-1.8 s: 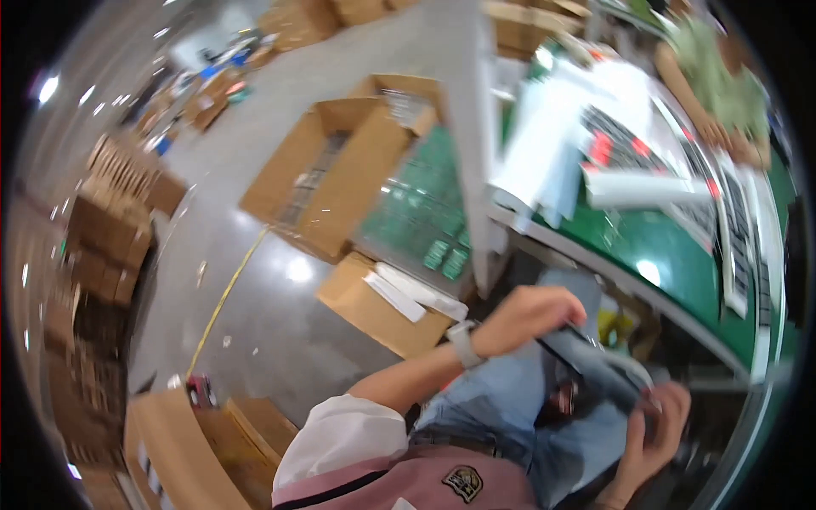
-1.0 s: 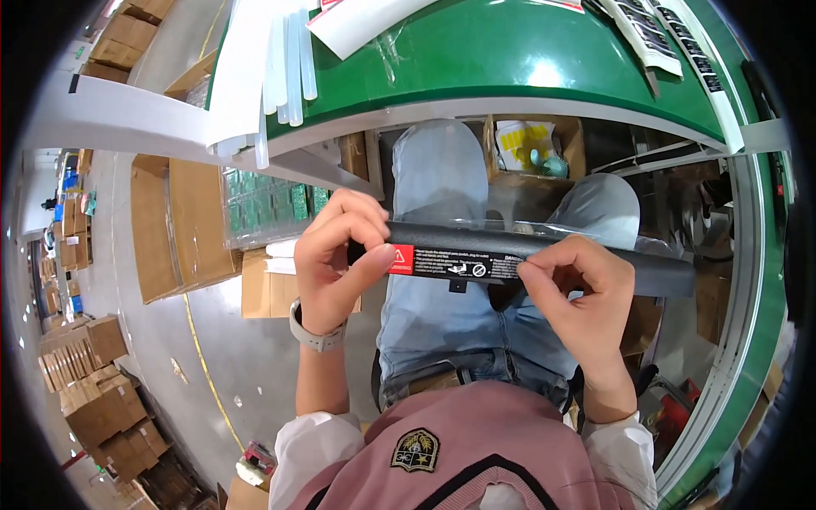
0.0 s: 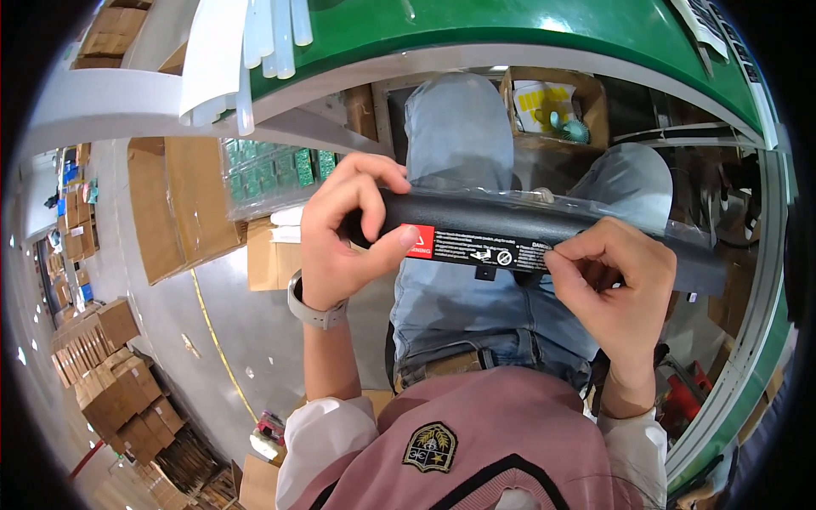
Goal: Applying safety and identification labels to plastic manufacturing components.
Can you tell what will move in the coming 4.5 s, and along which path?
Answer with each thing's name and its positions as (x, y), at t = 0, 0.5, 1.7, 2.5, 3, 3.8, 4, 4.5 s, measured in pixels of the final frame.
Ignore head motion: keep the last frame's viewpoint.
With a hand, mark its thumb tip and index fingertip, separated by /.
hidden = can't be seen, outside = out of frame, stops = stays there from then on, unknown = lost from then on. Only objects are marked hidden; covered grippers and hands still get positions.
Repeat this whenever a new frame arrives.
black plastic console panel: (535, 237) (548, 237) (733, 349) (780, 335) hidden hidden hidden hidden
red and black warning label: (477, 249) (472, 248) (570, 193) hidden hidden hidden hidden hidden
white label backing sheet: outside outside outside outside outside outside outside (497, 13)
red and black warning label: hidden hidden hidden hidden outside (644, 15) (667, 35) (676, 45)
left hand: (410, 239)/(365, 236) (402, 234)/(355, 221) (331, 137)/(320, 143) outside outside (641, 32)/outside (655, 40)/(669, 14) (679, 49)/(695, 30)
right hand: (557, 257)/(572, 260) (549, 258)/(560, 260) (710, 335)/(727, 313) unknown

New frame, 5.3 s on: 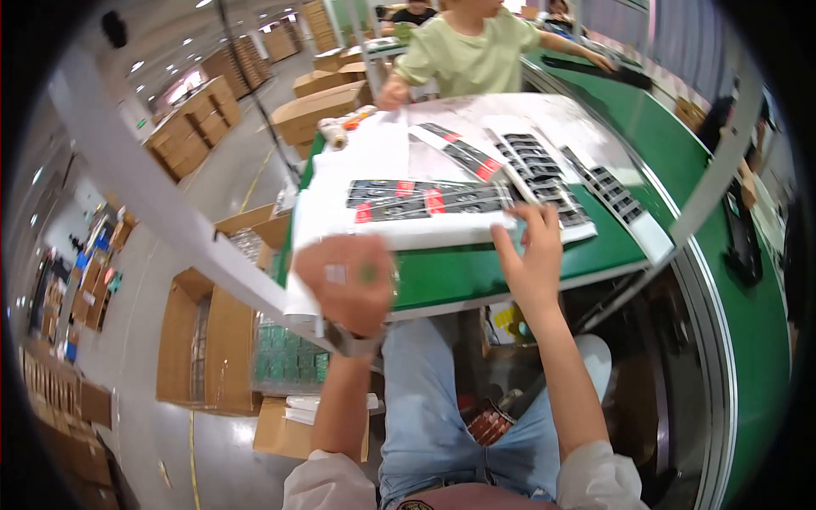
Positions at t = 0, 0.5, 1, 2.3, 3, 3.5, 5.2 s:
red and black warning label: (475, 297) (450, 306) (511, 360) hidden hidden hidden hidden
left hand: (377, 252)/(374, 239) (486, 324)/(500, 316) (470, 413)/(480, 395) (493, 404)/(495, 392) (490, 405)/(486, 393) (458, 412)/(472, 405) (568, 302)/(586, 311)
right hand: (502, 232)/(514, 220) (509, 300)/(512, 302) (537, 344)/(541, 349) (501, 380)/(499, 370) (501, 381)/(497, 372) (487, 377)/(491, 373) unknown

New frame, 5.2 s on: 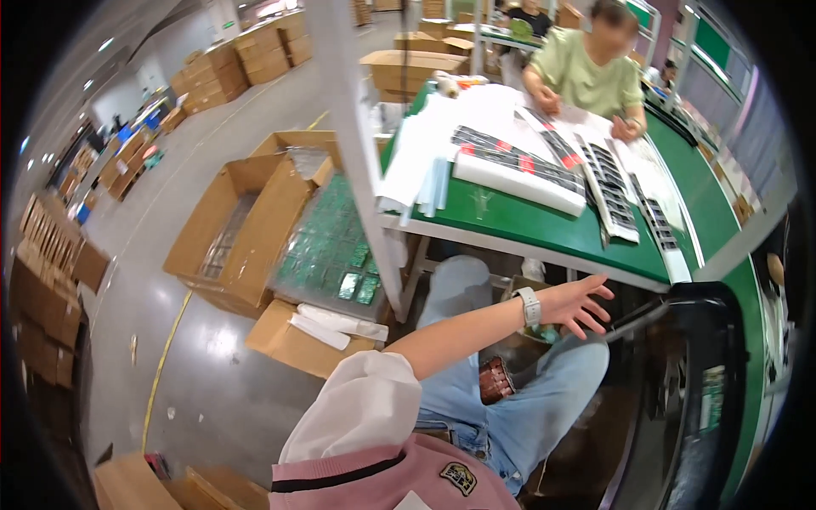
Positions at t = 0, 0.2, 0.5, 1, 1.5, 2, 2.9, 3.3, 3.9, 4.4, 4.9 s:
red and black warning label: hidden hidden (708, 314) (669, 337) (476, 342) (486, 322) (471, 326) (467, 330) stops
black plastic console panel: hidden (573, 379) (517, 329) (535, 350) (477, 321) (507, 318) (512, 331) (502, 331) (495, 330) (504, 336) (505, 340)
left hand: (603, 281)/(611, 302) (529, 264)/(550, 274) (427, 282)/(452, 254) (467, 317)/(461, 308) (435, 282)/(457, 297) (440, 302)/(439, 298) (439, 315)/(427, 311) (434, 319)/(422, 314) (436, 322)/(419, 316) (430, 322)/(402, 314) (432, 323)/(403, 315)

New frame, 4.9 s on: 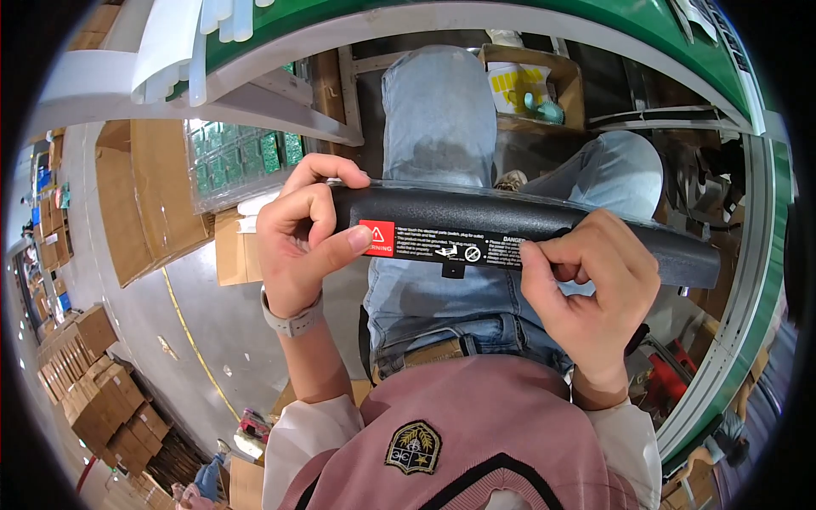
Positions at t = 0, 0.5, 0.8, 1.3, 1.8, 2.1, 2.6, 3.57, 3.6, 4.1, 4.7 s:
red and black warning label: (441, 245) (422, 202) (459, 191) (486, 159) hidden hidden hidden hidden hidden hidden hidden
black plastic console panel: (525, 229) (532, 247) (473, 262) (567, 242) (746, 265) (762, 284) hidden hidden hidden hidden hidden
left hand: (368, 239)/(312, 247) (394, 202)/(343, 210) (396, 188)/(348, 197) (397, 178)/(350, 189) (379, 121)/(376, 130) (502, 134)/(486, 139) outside (516, 2)/outside (515, 4)/outside (503, 10)/outside (506, 15)/outside
right hand: (533, 247)/(557, 263) (464, 262)/(431, 198) (603, 231)/(591, 189) (685, 233)/(693, 205) (706, 380)/(703, 377) (740, 346)/(734, 345) (760, 157)/(769, 145) outside outside outside outside

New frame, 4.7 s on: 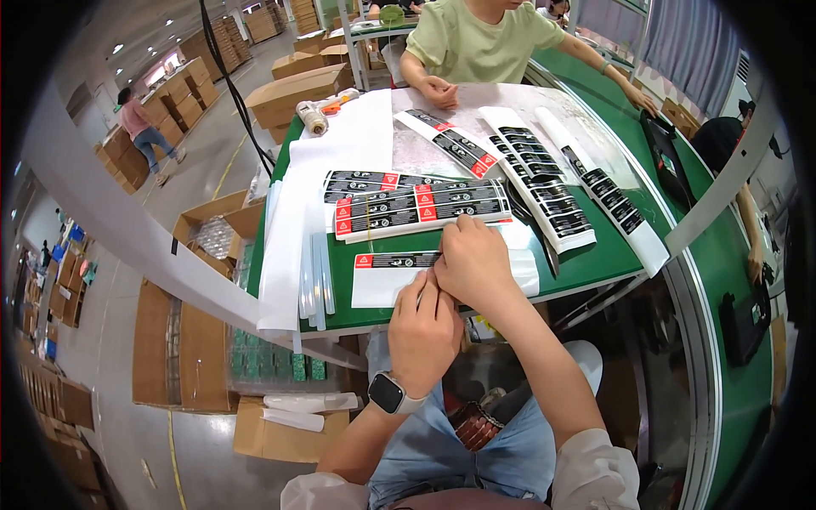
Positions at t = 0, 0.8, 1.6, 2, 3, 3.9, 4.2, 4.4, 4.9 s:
white label backing sheet: (444, 278) (443, 277) (453, 267) (451, 316) (301, 418) stops
red and black warning label: (399, 260) (394, 261) (502, 265) (569, 267) (403, 429) (448, 424) (552, 402) (756, 388) (739, 399)
left hand: (446, 311)/(445, 280) (440, 309)/(441, 281) (456, 322)/(447, 295) (457, 339)/(456, 322) (341, 408)/(335, 398) (452, 430)/(448, 427) (435, 383)/(438, 380) (441, 391)/(443, 394) (555, 416)/(557, 421)
right hand: (446, 254)/(450, 249) (432, 260)/(440, 254) (361, 239)/(355, 222) (625, 302)/(633, 290) (448, 434)/(441, 429) (470, 428)/(476, 421) (589, 413)/(594, 408) (716, 426)/(743, 421) (709, 452)/(743, 425)

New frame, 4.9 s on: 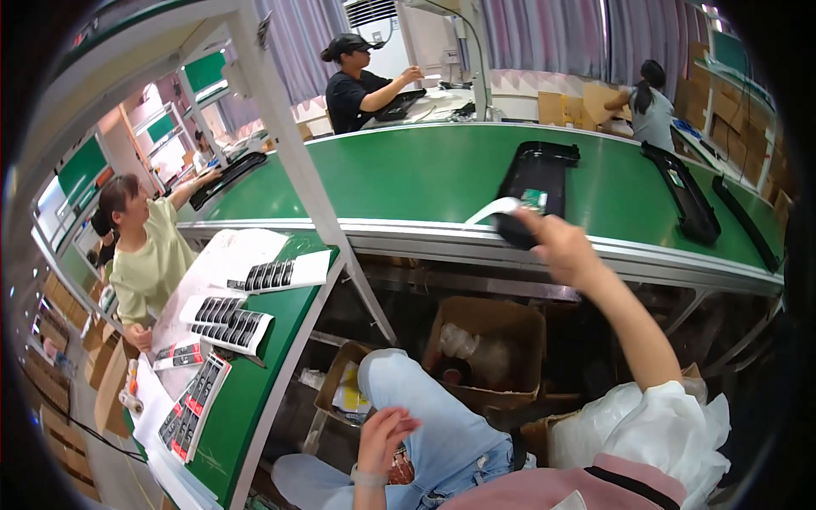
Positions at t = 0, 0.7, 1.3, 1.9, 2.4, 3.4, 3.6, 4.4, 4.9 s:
red and black warning label: (492, 209) (365, 341) (287, 369) (304, 421) (311, 465) (319, 469) stops
black plastic console panel: (535, 191) (442, 300) (337, 419) (314, 445) (302, 441) (312, 444) (315, 445) (322, 441) (323, 440)
left hand: (392, 414)/(405, 411) (363, 419)/(356, 374) (281, 509)/(265, 474) (291, 472)/(288, 464) (284, 484)/(291, 487) (298, 487)/(292, 498) (303, 489)/(296, 501) (300, 491)/(287, 509) (299, 493)/outside
right hand: (542, 251)/(521, 207) (446, 386)/(394, 348) (373, 363)/(335, 359) (360, 426)/(343, 409) (329, 435)/(331, 432) (340, 444)/(343, 438) (341, 445)/(343, 440) (337, 445)/(340, 441) (350, 426)/(351, 415)

